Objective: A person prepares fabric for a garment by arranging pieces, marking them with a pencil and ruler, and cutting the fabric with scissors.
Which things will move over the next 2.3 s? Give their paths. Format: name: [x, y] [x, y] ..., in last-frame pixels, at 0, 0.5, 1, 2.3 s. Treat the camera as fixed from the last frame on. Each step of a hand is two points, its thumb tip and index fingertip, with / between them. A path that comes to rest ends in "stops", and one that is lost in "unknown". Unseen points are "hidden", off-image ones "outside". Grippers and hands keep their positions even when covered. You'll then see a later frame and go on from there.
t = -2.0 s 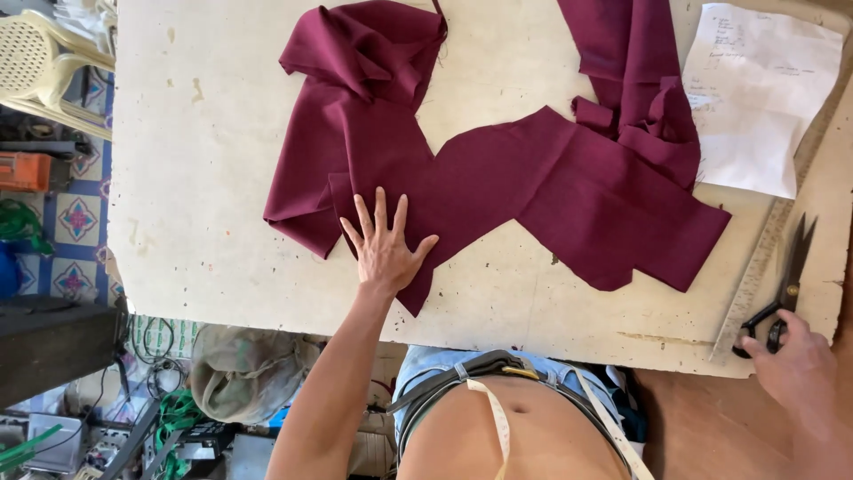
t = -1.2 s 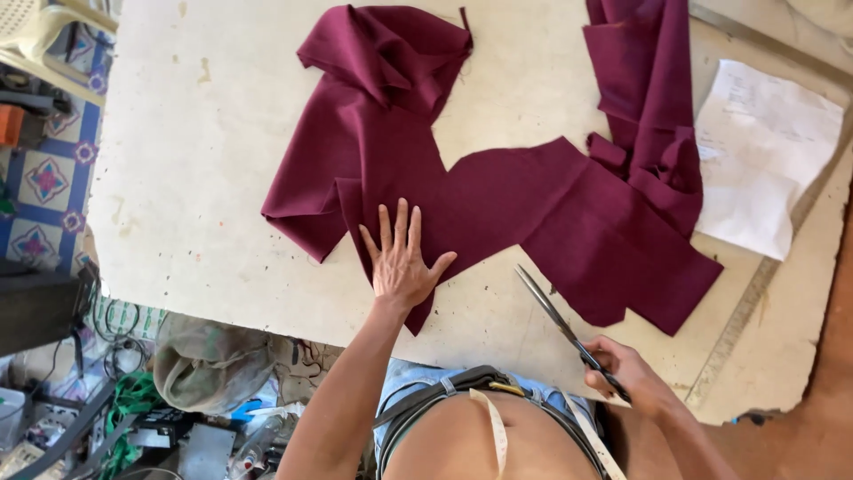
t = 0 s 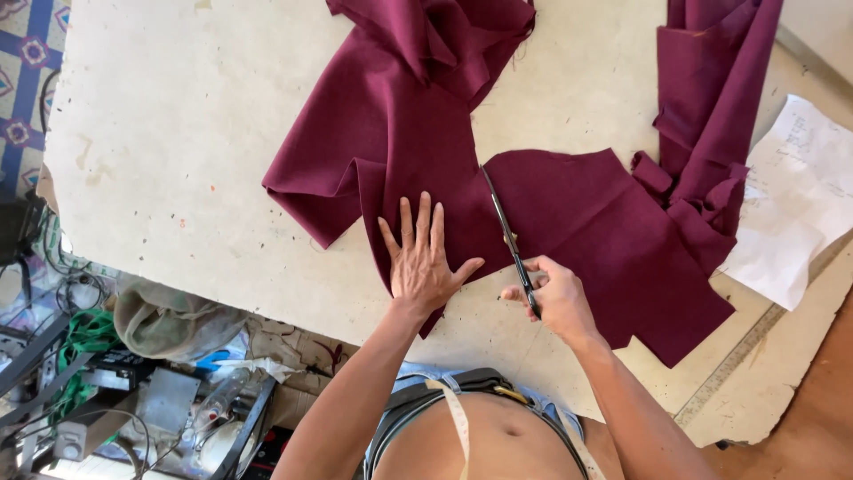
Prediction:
black tailor's scissors: [512, 243] [601, 231] [624, 249] hidden
large maroon fabric piece: [393, 133] [393, 133] [455, 150] [451, 231]
maroon fabric offcut: [624, 247] [662, 261] [699, 280] [699, 280]
left hand: [485, 262]/[440, 205] [482, 259]/[438, 205] [362, 249]/[321, 205] [35, 353]/[23, 332]
right hand: [500, 295]/[516, 275] [565, 267]/[611, 256] [563, 287]/[567, 258] [711, 339]/[687, 331]

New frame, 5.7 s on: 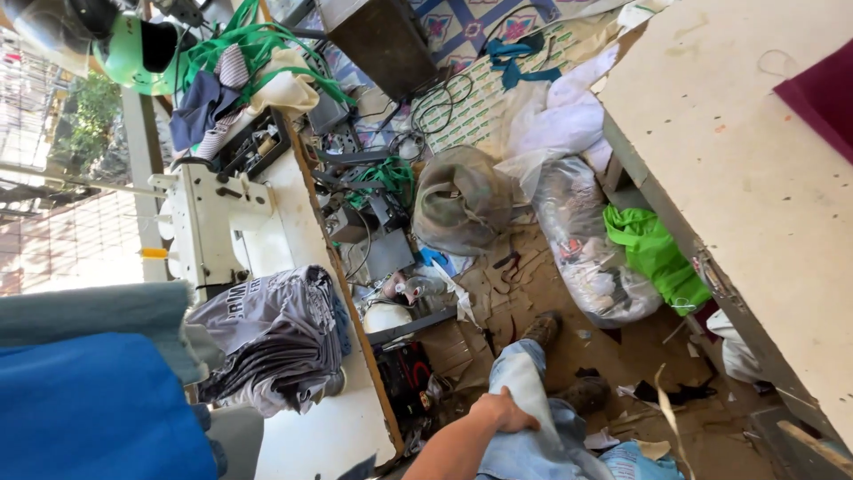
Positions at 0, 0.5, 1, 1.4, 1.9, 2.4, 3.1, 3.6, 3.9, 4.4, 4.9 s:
wooden drawer of cables and odds and ends: [706, 273] [706, 273] [707, 280] [708, 285] [709, 292] [683, 293] [619, 325] stops
left hand: [544, 423]/[505, 386] [613, 394]/[594, 380] [546, 407]/[531, 401] [557, 400]/[542, 386] [692, 258]/[701, 279] [625, 265]/[663, 297] [535, 313]/[551, 324] [543, 313]/[560, 322] [527, 316]/[542, 323] [486, 291]/[489, 302] [532, 335]/[536, 309]

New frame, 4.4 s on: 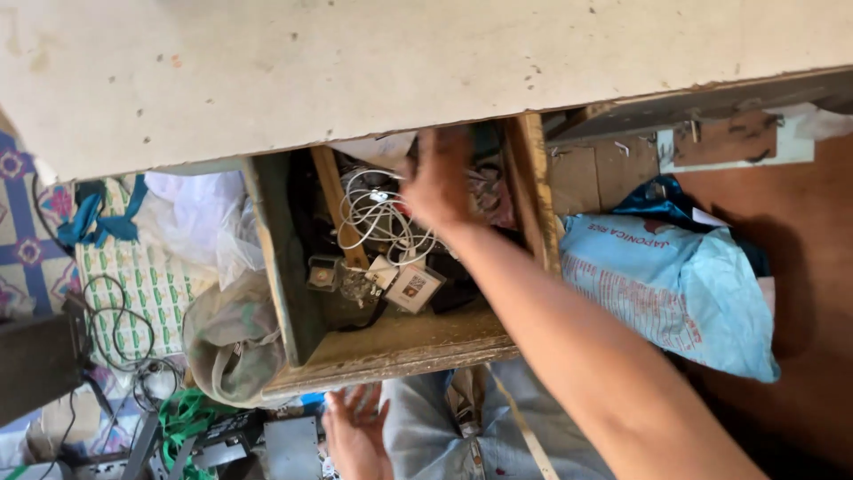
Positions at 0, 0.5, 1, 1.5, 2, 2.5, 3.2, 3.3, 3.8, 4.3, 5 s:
wooden drawer of cables and odds and ends: [400, 253] [400, 253] [400, 253] [400, 253] [412, 262] [401, 227] [396, 227] [400, 228] [396, 222] [395, 227] [381, 198]
whitish pattern template strips: hidden hidden [497, 148] [476, 191] [553, 216] [676, 174] [415, 209] [392, 195] [385, 194] [478, 173] [579, 103]
tan cardboard pattern strip: hidden hidden hidden hidden hidden hidden hidden hidden [396, 221] [437, 183] [437, 183]
left hand: [325, 399]/[347, 392] [386, 381]/[348, 367] [417, 341]/[386, 323] [407, 402]/[387, 396] [379, 354]/[426, 336] [371, 292]/[412, 270] [347, 293]/[407, 266] [350, 288]/[414, 265] [348, 287]/[420, 262] [354, 313]/[420, 258] [316, 219]/[391, 188]
right hand: [404, 160]/[420, 128] [421, 214]/[435, 174] [480, 186]/[493, 159] [460, 199]/[476, 209] [563, 263]/[557, 254] [669, 234]/[611, 176] [477, 241]/[453, 222] [480, 221]/[455, 200] [456, 238]/[459, 231] [535, 221]/[536, 186] [588, 172]/[586, 149]

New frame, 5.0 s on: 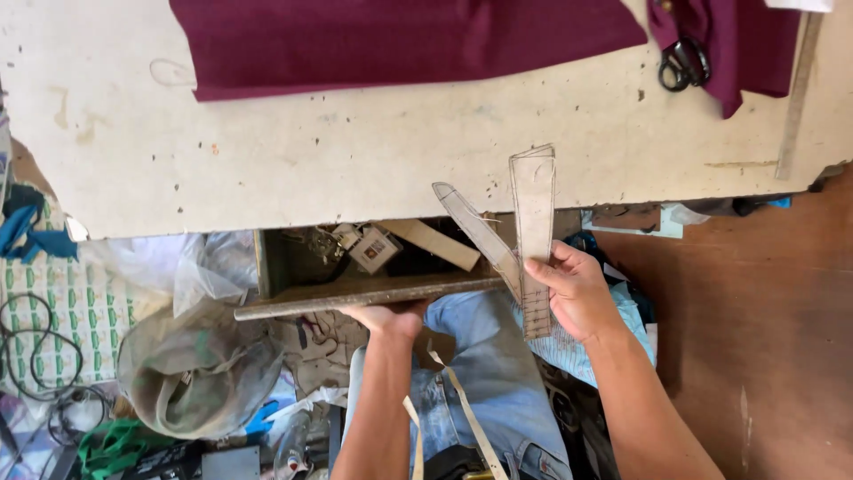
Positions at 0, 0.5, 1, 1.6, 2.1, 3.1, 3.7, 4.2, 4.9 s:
large maroon fabric piece: [393, 40] [393, 40] [393, 40] outside outside stops
wooden drawer of cables and odds and ends: [380, 269] [406, 194] hidden hidden hidden hidden hidden hidden hidden
whitish pattern template strips: [526, 240] [587, 122] [602, 59] [623, 68] [592, 48] [609, 42] stops
left hand: [326, 282]/[380, 253] [363, 308]/[350, 299] [464, 120]/[407, 88] outside [525, 98]/[506, 91] outside outside outside outside
right hand: [529, 263]/[528, 245] [594, 143]/[590, 131] [630, 88]/[643, 92] [648, 90]/[641, 87] [626, 69]/[623, 49] outside outside outside outside

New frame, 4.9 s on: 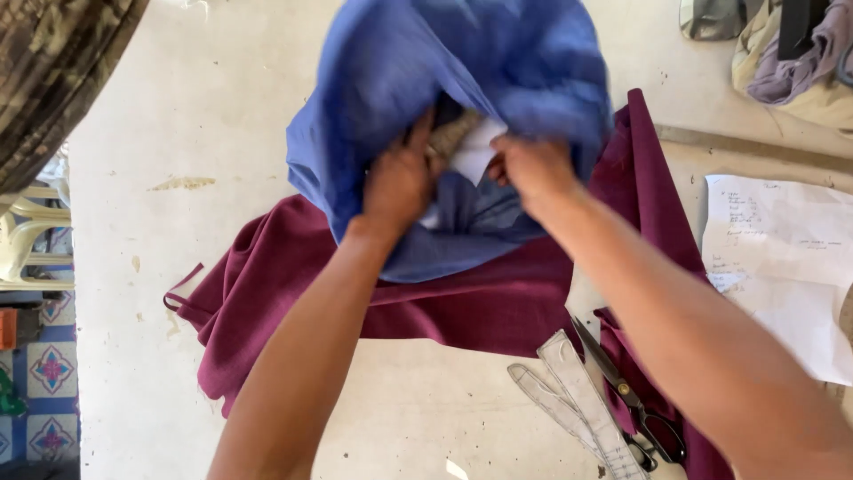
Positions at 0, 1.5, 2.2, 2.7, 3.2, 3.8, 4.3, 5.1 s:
blue cloth bag: [450, 127] [462, 79] [479, 267] [479, 267] [479, 267] [479, 267] [479, 267] hidden
folded white interfacing sheet: [475, 149] [546, 400] [452, 426] [467, 413] [375, 436] outside [451, 477] [449, 434]
left hand: [439, 162]/[431, 108] [439, 181]/[431, 135] [397, 472]/[364, 447] outside/[377, 469] [357, 457]/[374, 428] [349, 472]/[377, 439] outside outside
right hand: [492, 139]/[488, 157] [661, 459]/[643, 413] outside/[552, 450] outside outside outside outside [509, 459]/[517, 441]

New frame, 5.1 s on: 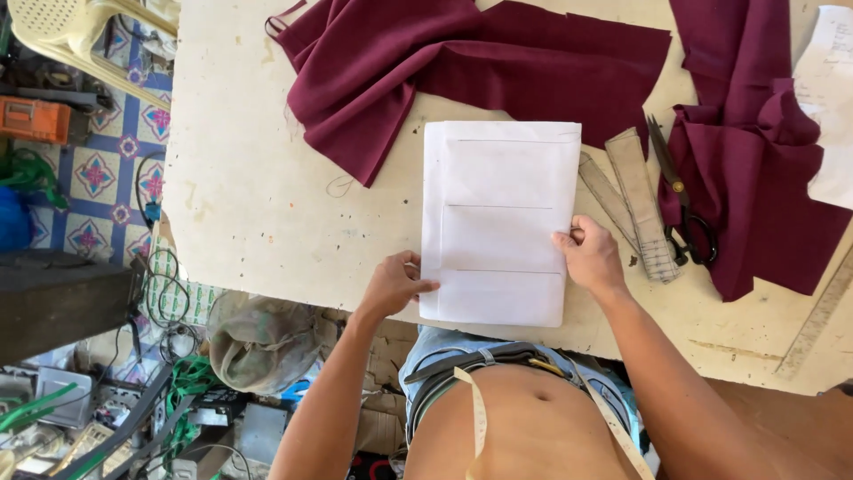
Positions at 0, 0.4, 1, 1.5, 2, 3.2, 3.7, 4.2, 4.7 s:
wooden drawer of bags: hidden hidden hidden hidden hidden [572, 366] [621, 401] stops
dark brown leather purse: hidden hidden hidden hidden hidden [659, 412] [659, 412] [597, 373] [600, 355]
left hand: [436, 287]/[426, 269] [438, 283]/[428, 274] [439, 278]/[420, 275] [458, 340]/[445, 336] unknown
right hand: [556, 237]/[564, 228] [558, 232]/[567, 223] [572, 340]/[578, 334] [604, 390]/[611, 386] [605, 386]/[619, 379] [541, 426]/[561, 410] [644, 478]/[635, 473] [608, 386]/[617, 387] [577, 395]/[578, 400]

